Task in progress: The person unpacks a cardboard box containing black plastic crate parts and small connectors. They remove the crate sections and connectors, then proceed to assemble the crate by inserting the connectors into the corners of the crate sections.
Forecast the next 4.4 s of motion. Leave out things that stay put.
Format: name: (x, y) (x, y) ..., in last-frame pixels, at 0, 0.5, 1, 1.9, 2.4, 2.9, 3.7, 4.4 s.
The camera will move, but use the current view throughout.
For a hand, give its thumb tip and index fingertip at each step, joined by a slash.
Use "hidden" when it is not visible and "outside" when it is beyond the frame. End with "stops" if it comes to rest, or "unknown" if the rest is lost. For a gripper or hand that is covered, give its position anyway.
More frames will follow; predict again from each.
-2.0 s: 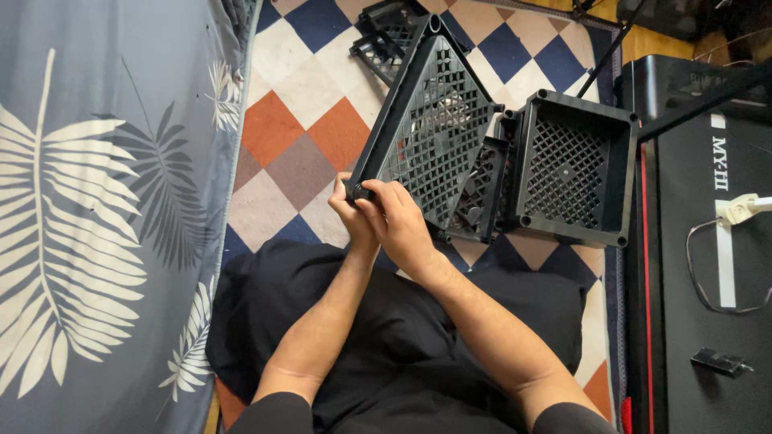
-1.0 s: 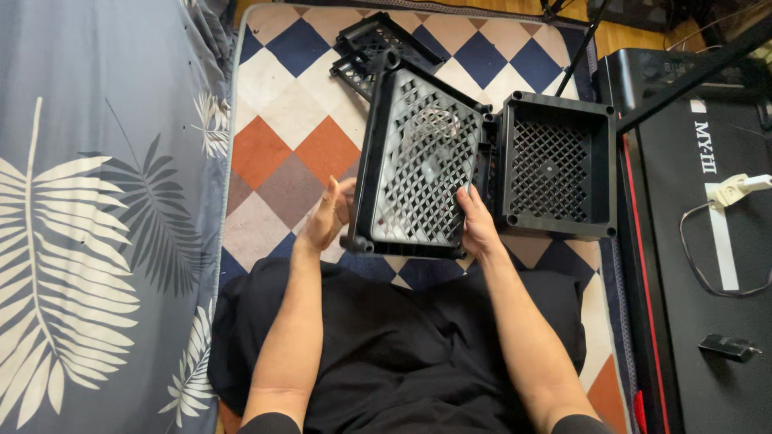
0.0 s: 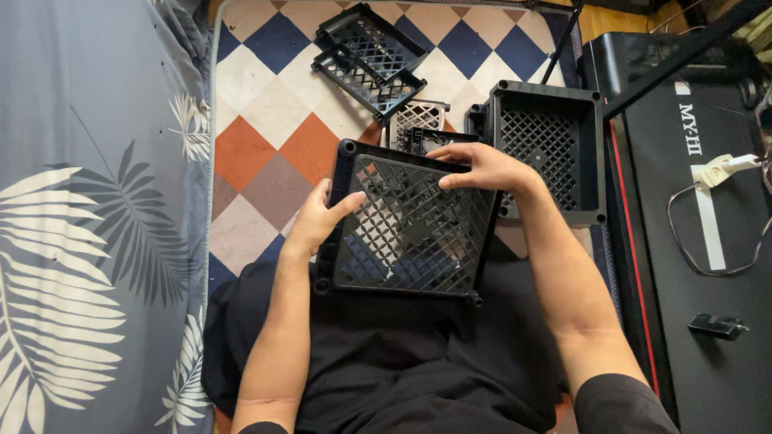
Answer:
shallow black lattice crate tray: (410, 224) (366, 155) (335, 119) (317, 120) stops
left hand: (360, 198)/(351, 194) (305, 167)/(301, 162) (281, 172)/(280, 173) (277, 176)/(272, 172) (277, 178)/(273, 173) (273, 181)/(272, 176) (271, 180)/(263, 179) (280, 178)/(274, 179)
right hand: (440, 188)/(426, 157) (507, 124)/(502, 120) (441, 148)/(450, 140) (379, 224)/(385, 211) (363, 231)/(364, 214) (360, 227)/(365, 214) (426, 215)/(432, 209) (421, 220)/(426, 208)

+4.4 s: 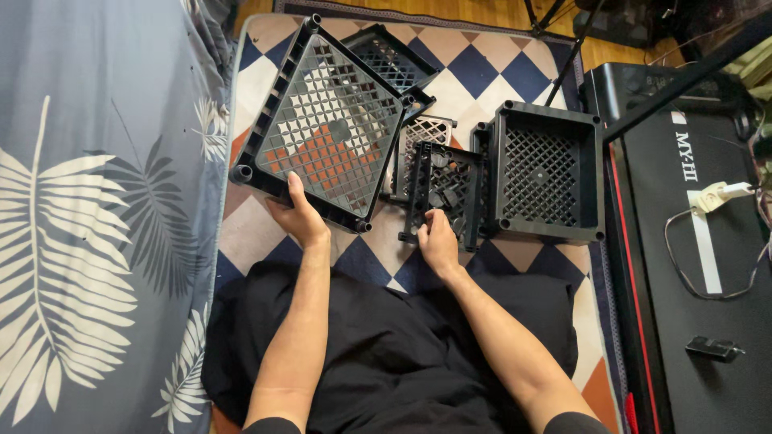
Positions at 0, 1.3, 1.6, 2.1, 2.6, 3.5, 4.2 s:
shallow black lattice crate tray: (328, 127) (324, 130) (318, 131) (317, 131) (315, 132) (314, 133) (347, 137)
black caster wheel: hidden hidden hidden hidden (448, 211) (454, 219) (404, 185)
left hand: (292, 177)/(285, 179) (291, 179)/(272, 173) (287, 178)/(272, 174) (286, 178)/(271, 174) (286, 178)/(272, 174) (284, 178)/(270, 175) (343, 188)/(318, 175)
right hand: (423, 226)/(429, 214) (538, 223)/(526, 228) (543, 223)/(537, 225) (445, 237)/(454, 240) (443, 221)/(450, 200) (450, 223)/(459, 217) (395, 197)/(401, 175)

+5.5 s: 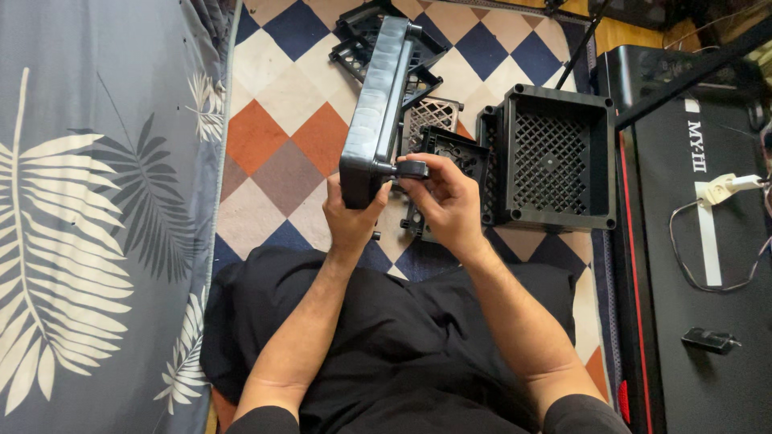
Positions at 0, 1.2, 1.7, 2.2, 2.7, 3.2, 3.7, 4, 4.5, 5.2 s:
shallow black lattice crate tray: (380, 108) (388, 133) (390, 103) (386, 97) (393, 98) (396, 100) (406, 99) (406, 99) (389, 99) (353, 110)
black caster wheel: (410, 169) (420, 186) (424, 200) (424, 209) (424, 213) (425, 214) (429, 205) (420, 206) (399, 210) (357, 186)
left hand: (386, 185)/(358, 174) (358, 160)/(371, 173) (384, 172)/(381, 178) (386, 185)/(374, 183) (388, 187)/(377, 185) (393, 193)/(377, 185) (398, 201)/(376, 187) (393, 201)/(376, 187) (382, 195)/(367, 185) (304, 167)/(322, 168)
right hand: (405, 183)/(409, 158) (414, 198)/(418, 178) (417, 208)/(418, 187) (413, 215)/(416, 195) (414, 218)/(415, 199) (412, 220)/(415, 202) (420, 217)/(412, 212) (425, 211)/(403, 213) (427, 211)/(412, 191) (441, 166)/(448, 154)

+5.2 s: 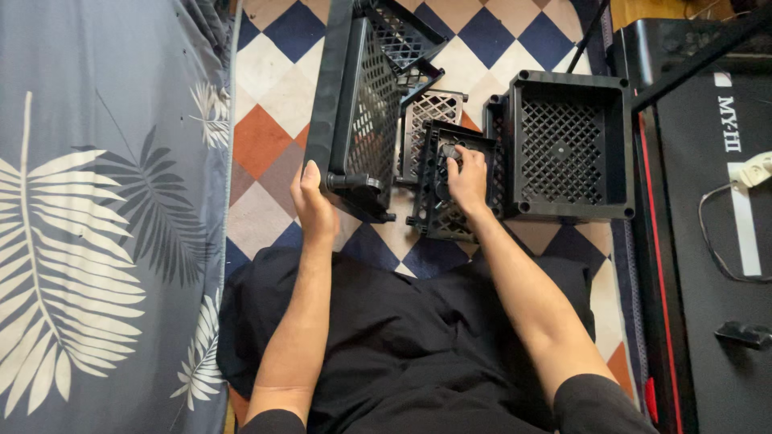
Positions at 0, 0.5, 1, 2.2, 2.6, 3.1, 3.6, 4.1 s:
shallow black lattice crate tray: (356, 108) (363, 110) (378, 115) (408, 146) (423, 160) (426, 156) (419, 152) (421, 153)
black caster wheel: (362, 184) (332, 186) (317, 183) (305, 132) (357, 88) (370, 83) (379, 73) (392, 76)
black caster wheel: (450, 153) (451, 160) (474, 183) (453, 206) (432, 231) (431, 222) (436, 223) (409, 217)
left hand: (309, 167)/(327, 167) (275, 170)/(294, 155) (277, 174)/(300, 168) (348, 182)/(345, 167) (341, 161)/(357, 147) (351, 176)/(371, 168) (353, 177)/(367, 167) (361, 179)/(376, 166)
right hand: (450, 161)/(458, 148) (447, 169)/(454, 153) (481, 182)/(467, 181) (465, 209)/(449, 197) (438, 227)/(420, 216) (439, 221)/(432, 215) (429, 231)/(442, 208) (408, 226)/(418, 195)

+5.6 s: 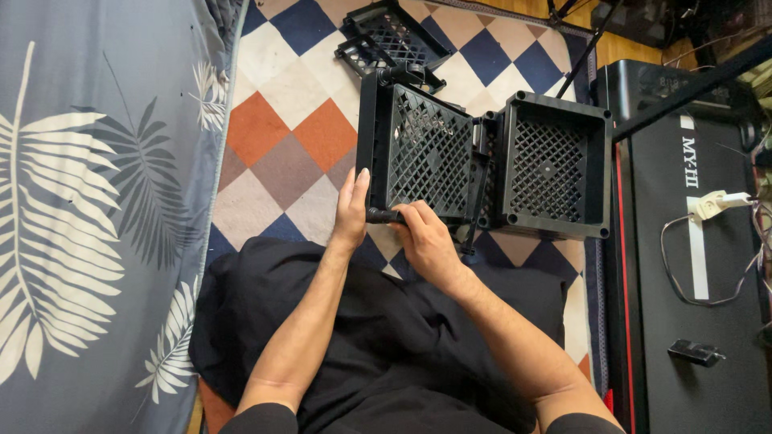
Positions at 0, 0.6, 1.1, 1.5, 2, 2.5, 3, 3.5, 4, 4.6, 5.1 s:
shallow black lattice crate tray: (422, 151) (423, 151) (425, 154) (425, 154) (423, 150) (438, 153) (457, 146) (450, 144) (452, 145) (437, 160) (427, 159)
black caster wheel: (407, 76) (408, 77) (413, 78) (411, 80) (375, 64) (379, 67) (401, 60) (385, 57) (388, 55) (368, 73) (349, 75)
black caster wheel: (388, 216) (387, 217) (384, 218) (383, 217) (372, 212) (365, 210) (366, 192) (360, 185) (347, 181) (337, 222) (327, 231)
left hand: (363, 173)/(376, 169) (365, 173)/(377, 174) (366, 173)/(378, 169) (362, 172)/(378, 167) (341, 182)/(345, 169) (338, 170)/(339, 153) (379, 206)/(361, 174) (352, 173)/(353, 159) (331, 181)/(313, 160) (368, 89)/(367, 58) (357, 60)/(351, 51)
right hand: (393, 225)/(395, 210) (392, 228)/(394, 210) (394, 230)/(390, 210) (389, 229)/(390, 205) (437, 239)/(430, 246) (484, 230)/(480, 227) (490, 225)/(487, 218) (486, 226)/(482, 219) (485, 226)/(480, 216) (478, 235)/(476, 228) (472, 237)/(472, 229)

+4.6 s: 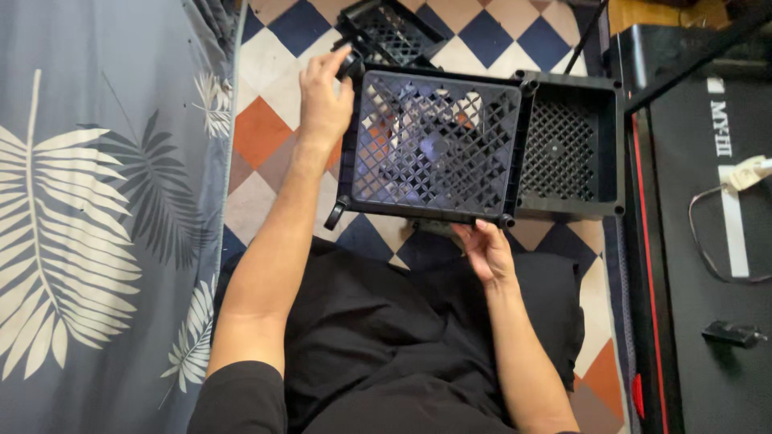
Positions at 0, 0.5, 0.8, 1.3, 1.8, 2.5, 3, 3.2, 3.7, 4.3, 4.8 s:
shallow black lattice crate tray: (432, 147) (420, 147) (427, 133) (399, 122) (392, 131) (389, 125) (387, 129) (386, 134) (395, 145) (402, 142) (404, 140)
black caster wheel: (350, 64) (327, 69) (345, 48) (334, 28) (429, 34) (444, 45) (441, 61) (448, 68) (457, 87) (460, 98) (461, 102)
black caster wheel: (334, 217) (324, 226) (322, 191) (279, 152) (286, 63) (330, 30) (342, 30) (346, 29) (360, 42) (382, 53) (387, 54)
black caster wheel: hidden hidden hidden hidden hidden hidden hidden hidden (469, 178) (351, 188) (340, 191)
left hand: (351, 81)/(346, 49) (331, 53)/(326, 44) (385, 188)/(392, 200) (383, 171)/(358, 162) (350, 146)/(342, 135) (312, 181)/(325, 157) (309, 177)/(318, 153) (309, 179)/(318, 157) (320, 180)/(330, 160) (331, 181)/(339, 162) (333, 180)/(343, 161)
right hand: (478, 221)/(475, 214) (471, 224)/(470, 216) (467, 213)/(466, 203) (429, 216)/(427, 197) (437, 199)/(433, 187) (399, 215)/(399, 196) (441, 197)/(441, 181) (443, 205)/(454, 189) (470, 191)/(480, 169) (355, 201)/(348, 180) (344, 205)/(338, 187)

